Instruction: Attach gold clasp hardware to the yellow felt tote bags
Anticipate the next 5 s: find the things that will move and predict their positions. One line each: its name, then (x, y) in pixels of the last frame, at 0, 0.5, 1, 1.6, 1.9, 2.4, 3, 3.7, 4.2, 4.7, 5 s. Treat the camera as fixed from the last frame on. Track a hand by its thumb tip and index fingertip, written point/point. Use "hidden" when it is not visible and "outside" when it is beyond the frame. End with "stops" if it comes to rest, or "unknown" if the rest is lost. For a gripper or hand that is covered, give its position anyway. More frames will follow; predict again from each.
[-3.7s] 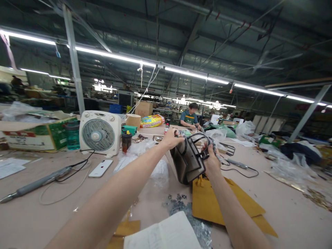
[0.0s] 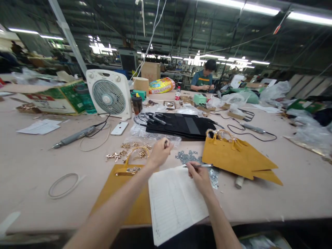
ballpoint pen: (199, 166) (192, 165) (190, 165) (204, 182) (201, 220) (201, 199) (190, 181) stops
open white lined notebook: (177, 201) (179, 201) (179, 201) (179, 201) (181, 200) (180, 195) stops
left hand: (173, 144)/(166, 148) (168, 161)/(161, 169) (167, 161)/(160, 168) (170, 162)/(162, 168) (168, 162)/(161, 169) (169, 169)/(162, 174) (165, 165)/(158, 172) stops
right hand: (188, 164)/(187, 168) (180, 166)/(182, 170) (180, 167)/(182, 171) (191, 181)/(192, 183) (187, 221)/(184, 205) (189, 192)/(185, 184) (178, 181)/(180, 185) stops

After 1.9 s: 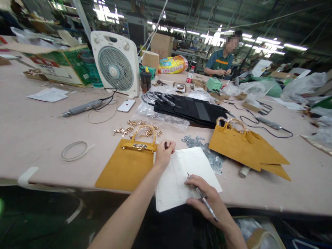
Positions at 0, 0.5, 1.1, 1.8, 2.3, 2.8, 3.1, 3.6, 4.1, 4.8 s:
ballpoint pen: (203, 198) (205, 180) (196, 163) stops
left hand: (176, 142)/(167, 148) (176, 149)/(168, 153) (172, 145)/(164, 150) (172, 145)/(164, 150) (172, 145)/(164, 150) (172, 145)/(164, 150) (172, 145)/(164, 150) (169, 143)/(161, 148) stops
right hand: (189, 196)/(187, 183) (194, 172)/(190, 165) (184, 161)/(185, 166) stops

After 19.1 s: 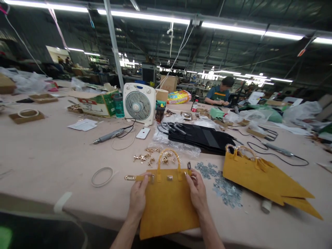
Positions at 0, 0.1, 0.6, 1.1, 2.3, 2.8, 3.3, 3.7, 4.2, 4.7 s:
yellow bag panel with gold clasp straps: (168, 203) (169, 202) (171, 204) (172, 204) (206, 197) (192, 204) (180, 213) (179, 209) (178, 204) (178, 204)
left hand: (148, 176)/(150, 175) (149, 176)/(151, 174) (149, 177)/(149, 172) (149, 180)/(150, 175) (174, 204)/(179, 191) (163, 179)/(168, 182) (157, 184)/(152, 178) (169, 194)/(175, 182) (172, 193)/(176, 182) (177, 197)/(175, 182)
right hand: (189, 176)/(188, 172) (190, 176)/(189, 173) (191, 179)/(193, 178) (189, 180)/(194, 179) unknown

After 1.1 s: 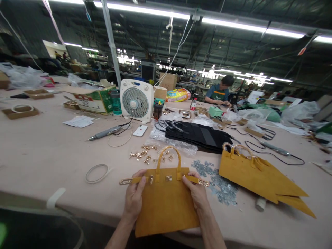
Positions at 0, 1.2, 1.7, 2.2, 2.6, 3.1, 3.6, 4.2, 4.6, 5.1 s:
yellow bag panel with gold clasp straps: (167, 201) (200, 195) (186, 202) (174, 211) (173, 207) (173, 202) stops
left hand: (144, 178)/(145, 172) (167, 202)/(173, 188) (157, 177)/(163, 180) (152, 181)/(147, 175) (164, 192)/(170, 180) (167, 190)/(171, 180) (172, 194)/(171, 180) (168, 191)/(171, 178) (169, 189)/(172, 177) (166, 189)/(165, 173)

